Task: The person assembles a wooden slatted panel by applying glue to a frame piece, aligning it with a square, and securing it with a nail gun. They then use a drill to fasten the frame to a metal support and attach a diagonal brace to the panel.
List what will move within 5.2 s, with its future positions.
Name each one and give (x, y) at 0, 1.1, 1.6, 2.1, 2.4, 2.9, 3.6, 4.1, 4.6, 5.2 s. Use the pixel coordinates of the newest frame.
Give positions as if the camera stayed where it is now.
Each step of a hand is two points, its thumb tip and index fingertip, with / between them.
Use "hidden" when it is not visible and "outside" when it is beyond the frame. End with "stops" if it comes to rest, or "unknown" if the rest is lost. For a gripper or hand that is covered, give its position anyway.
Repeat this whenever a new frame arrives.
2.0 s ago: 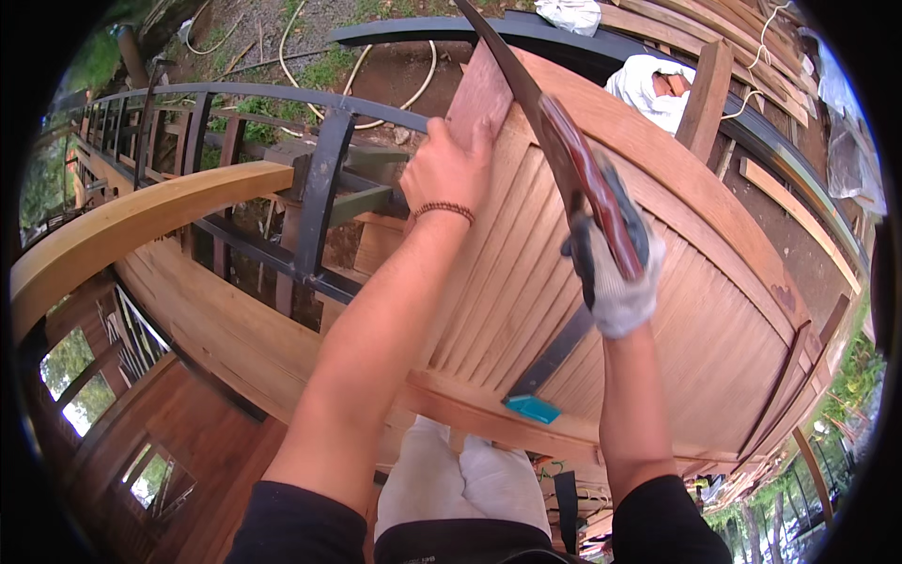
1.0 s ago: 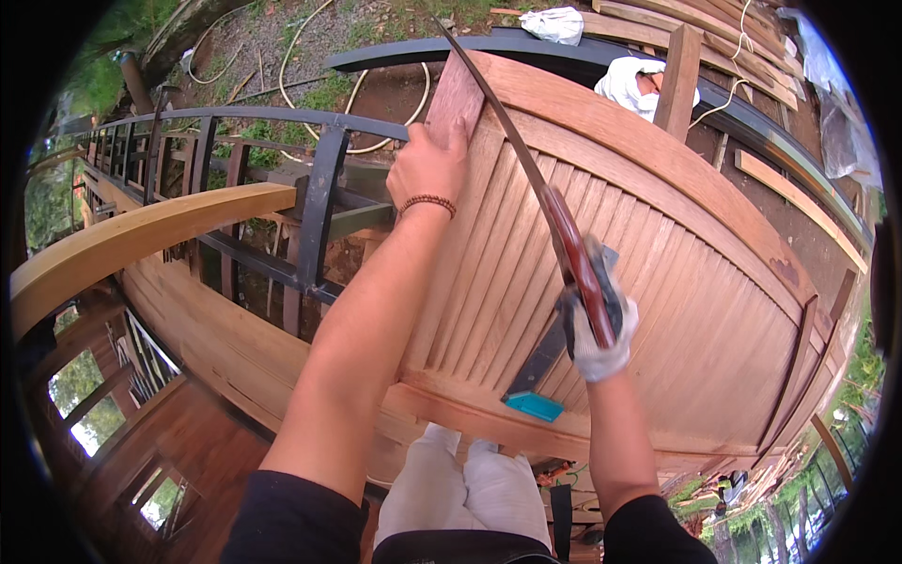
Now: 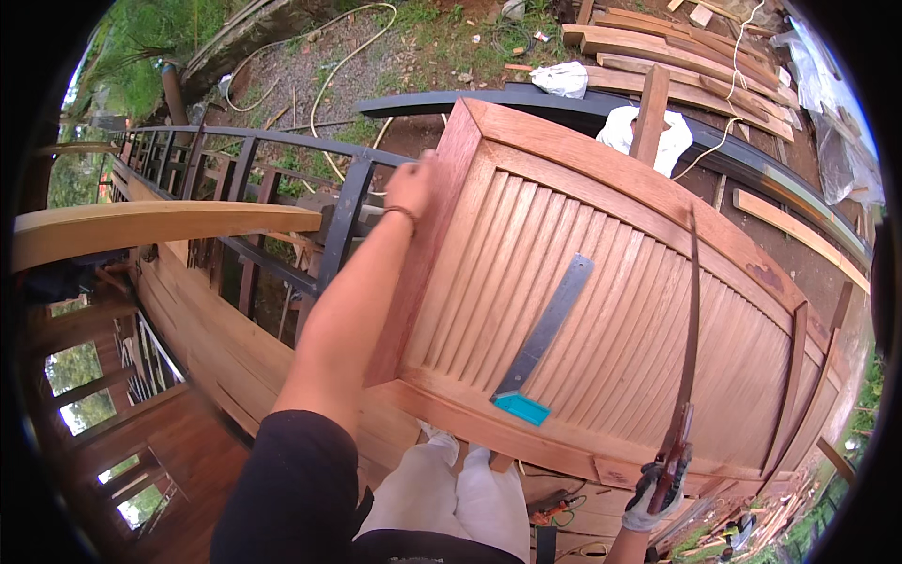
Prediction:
hand saw with reddish-brown handle: (689, 364) (649, 380) stops
steel try square with teal handle: (543, 336) (543, 336) (531, 328) (558, 336) (568, 356) (457, 304) (440, 308) (438, 306) (440, 307) (430, 311)
reddish mitered wooden frame piece: (421, 247) (442, 238) (446, 242) (442, 264) (443, 267) (434, 271) (437, 260) (436, 253) (435, 259) (432, 264)
left hand: (429, 155)/(414, 165) (420, 367)/(389, 324) (418, 367)/(392, 326) (421, 292)/(427, 273) (423, 299)/(425, 270) (416, 303)/(415, 271) (409, 303)/(409, 273) stops
right hand: (660, 470)/(687, 449) (525, 413)/(547, 388) (489, 364)/(527, 341) (529, 383)/(566, 374) (556, 386)/(565, 382) (459, 352)/(464, 337) (442, 357)/(456, 343) (439, 355)/(450, 347) (437, 358)/(452, 347) (425, 387)/(451, 360)

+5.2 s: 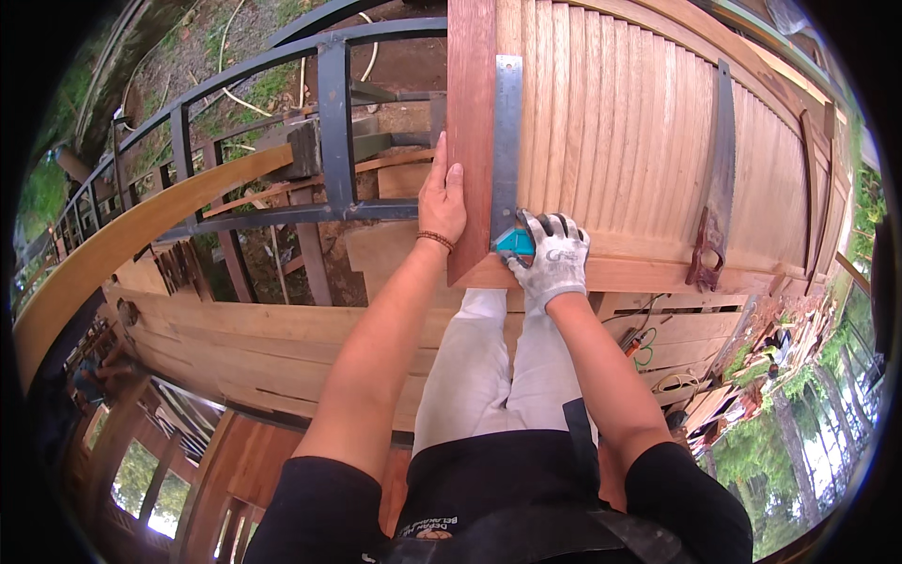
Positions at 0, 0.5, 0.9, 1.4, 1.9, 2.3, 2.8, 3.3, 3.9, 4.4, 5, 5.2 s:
steel try square with teal handle: (506, 152) (518, 147) (536, 147) (598, 185) (514, 139) (512, 142) stops
left hand: (456, 165)/(442, 134) (459, 160)/(444, 130) (458, 163)/(443, 131) (460, 166)/(442, 133) (458, 164)/(442, 136) (461, 163)/(442, 134) (460, 165)/(441, 136) (461, 164)/(443, 135) (461, 164)/(442, 135) (460, 164)/(440, 134) (503, 36)/(442, 17) (500, 36)/(442, 20)
right hand: (514, 251)/(531, 208) (523, 231)/(541, 195) (544, 230)/(559, 188) (592, 242)/(592, 214) (519, 234)/(524, 204) (519, 230)/(522, 202) (520, 230)/(525, 196) (522, 230)/(526, 193) (518, 231)/(522, 200) (517, 228)/(521, 199) (512, 234)/(518, 203) (511, 234)/(518, 203)

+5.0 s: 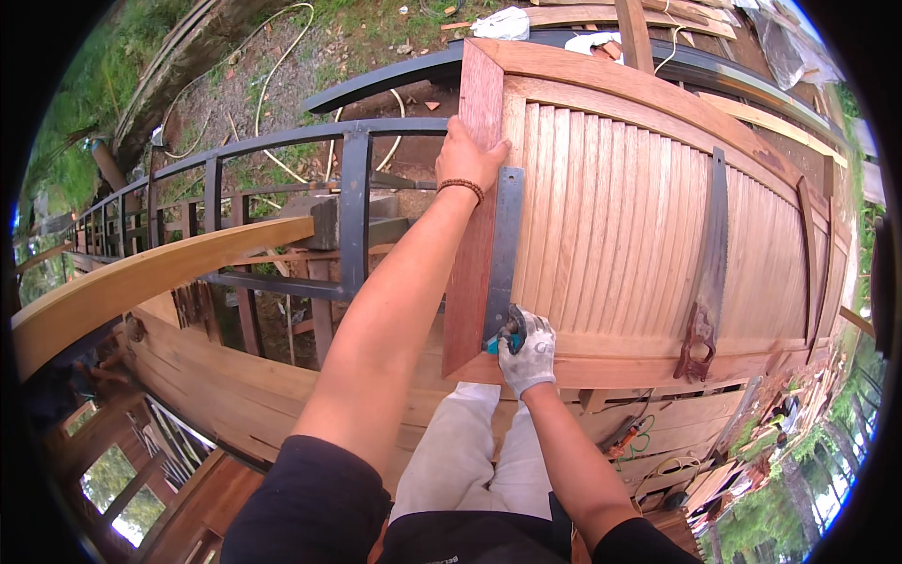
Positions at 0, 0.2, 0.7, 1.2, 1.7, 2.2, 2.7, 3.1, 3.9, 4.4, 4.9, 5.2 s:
steel try square with teal handle: (503, 257) (502, 256) (501, 257) (502, 256) (532, 262) (604, 274) stops
reddish mitered wooden frame piece: (475, 219) (476, 218) (470, 225) (471, 232) (468, 212) (465, 218) (465, 218) (465, 218) (465, 218) (465, 218) (470, 190) (470, 184)
green and white glue bottle with red nozzle: hidden hidden hidden hidden hidden hidden (741, 332) (741, 332) (725, 404) (651, 433) (615, 383) (626, 368)
left hand: (508, 147)/(456, 124) (506, 146)/(455, 126) (488, 162)/(454, 136) (488, 170)/(451, 144) (465, 267)/(446, 238) (423, 306)/(418, 296) (428, 416)/(414, 390) (555, 464)/(548, 454) (653, 444)/(655, 414) (651, 433)/(646, 425) (526, 255)/(496, 224) (505, 180)/(441, 153)
right hand: (505, 338)/(513, 309) (505, 337)/(513, 309) (506, 338)/(513, 309) (509, 335)/(515, 306) (542, 330)/(562, 300) (570, 413)/(592, 400) (485, 465)/(480, 466) (648, 404)/(647, 404) (715, 415)/(712, 410) (688, 452)/(701, 422) (589, 412)/(626, 366) (606, 384)/(637, 360)

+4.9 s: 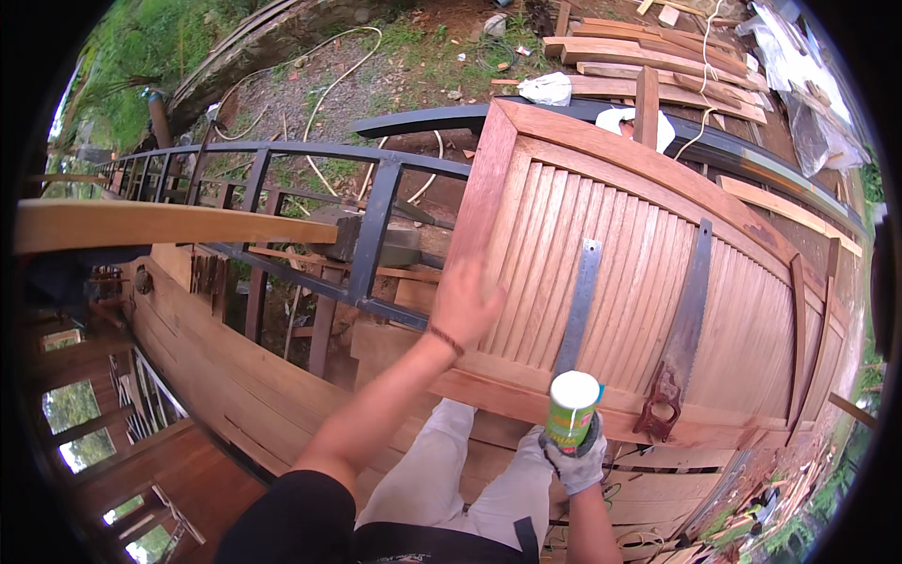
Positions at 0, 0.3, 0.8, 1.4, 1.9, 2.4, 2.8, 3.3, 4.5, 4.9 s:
reddish mitered wooden frame piece: (471, 226) (475, 223) (484, 214) (460, 236) (407, 378) (397, 406) (407, 410) (418, 402) (414, 416) (412, 419)
green and white glue bottle with red nozzle: (569, 419) (588, 415) (591, 449) (591, 415) (603, 332) (626, 313) (614, 299) (594, 136) (539, 99) (542, 103)
left hand: (507, 288)/(487, 258) (505, 224)/(457, 192) (503, 235)/(461, 200) (480, 236)/(449, 211) (427, 384)/(408, 353) (417, 418)/(400, 394) (423, 421)/(406, 401) (434, 416)/(415, 393) (432, 425)/(415, 404) unknown
right hand: (541, 444)/(584, 408) (567, 428)/(602, 411) (569, 463)/(612, 450) (575, 421)/(606, 408) (591, 340)/(614, 323) (461, 171)/(488, 151) (595, 304)/(643, 273) (585, 157)/(614, 130) (534, 112)/(555, 95) (536, 113)/(562, 96)

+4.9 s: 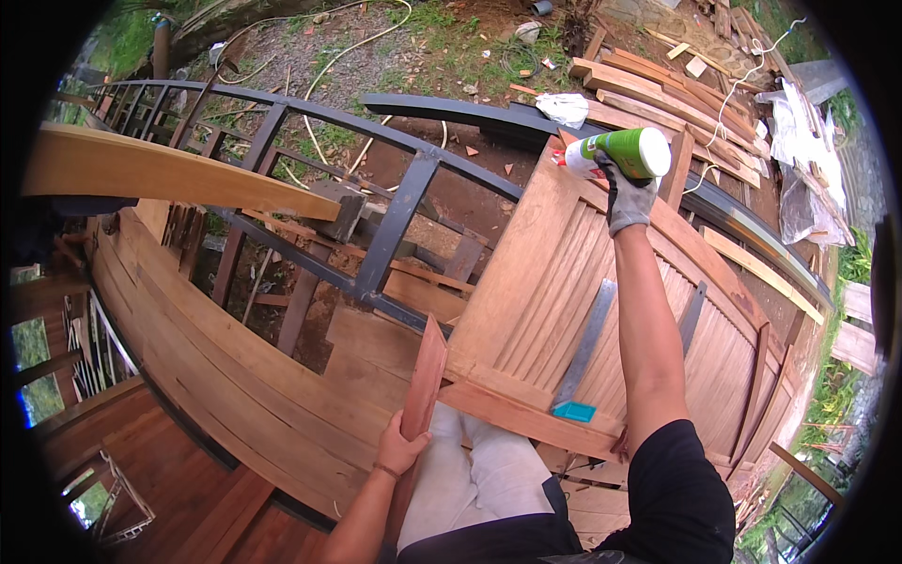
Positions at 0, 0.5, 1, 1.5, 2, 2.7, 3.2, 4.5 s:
reddish mitered wooden frame piece: (410, 422) (407, 425) (388, 416) (369, 363) (394, 396) (560, 521) (554, 530) (570, 535)
green and white glue bottle with red nozzle: (615, 155) (596, 206) (566, 289) (504, 387) (614, 451) hidden hidden hidden
right hand: (598, 158)/(621, 146) (578, 209)/(608, 193) (552, 293)/(585, 276) (486, 393)/(515, 370) (630, 447)/(625, 424) unknown

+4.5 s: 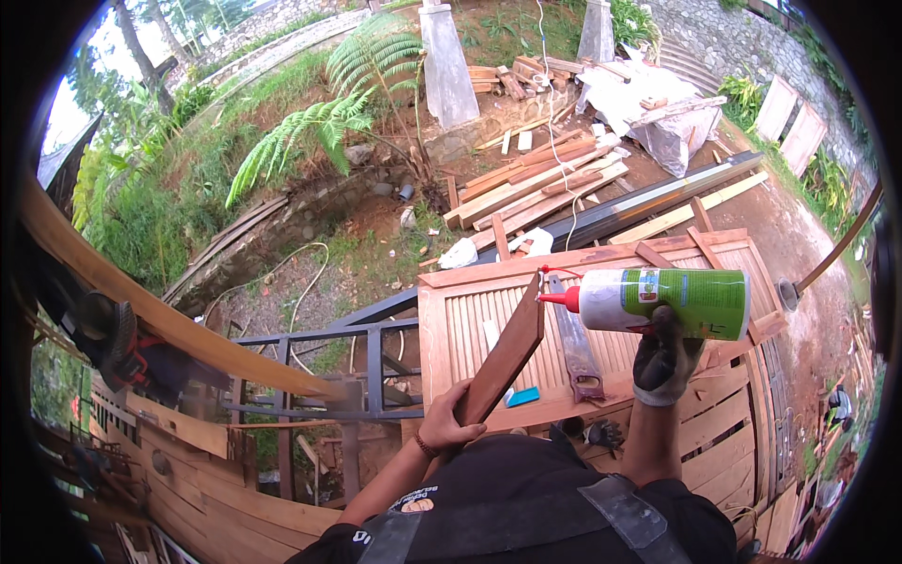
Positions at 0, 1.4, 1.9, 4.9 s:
reddish mitered wooden frame piece: (475, 403) (463, 375) (407, 271) (428, 361)
green and white glue bottle with red nozzle: (658, 302) (643, 316) (648, 353) (572, 371)
left hand: (483, 430)/(476, 381) (475, 397)/(458, 355) (371, 195)/(376, 205) (439, 347)/(416, 343)
right hand: (662, 318)/(676, 297) (654, 328)/(662, 307) (661, 372)/(672, 310) (571, 374)/(568, 366)

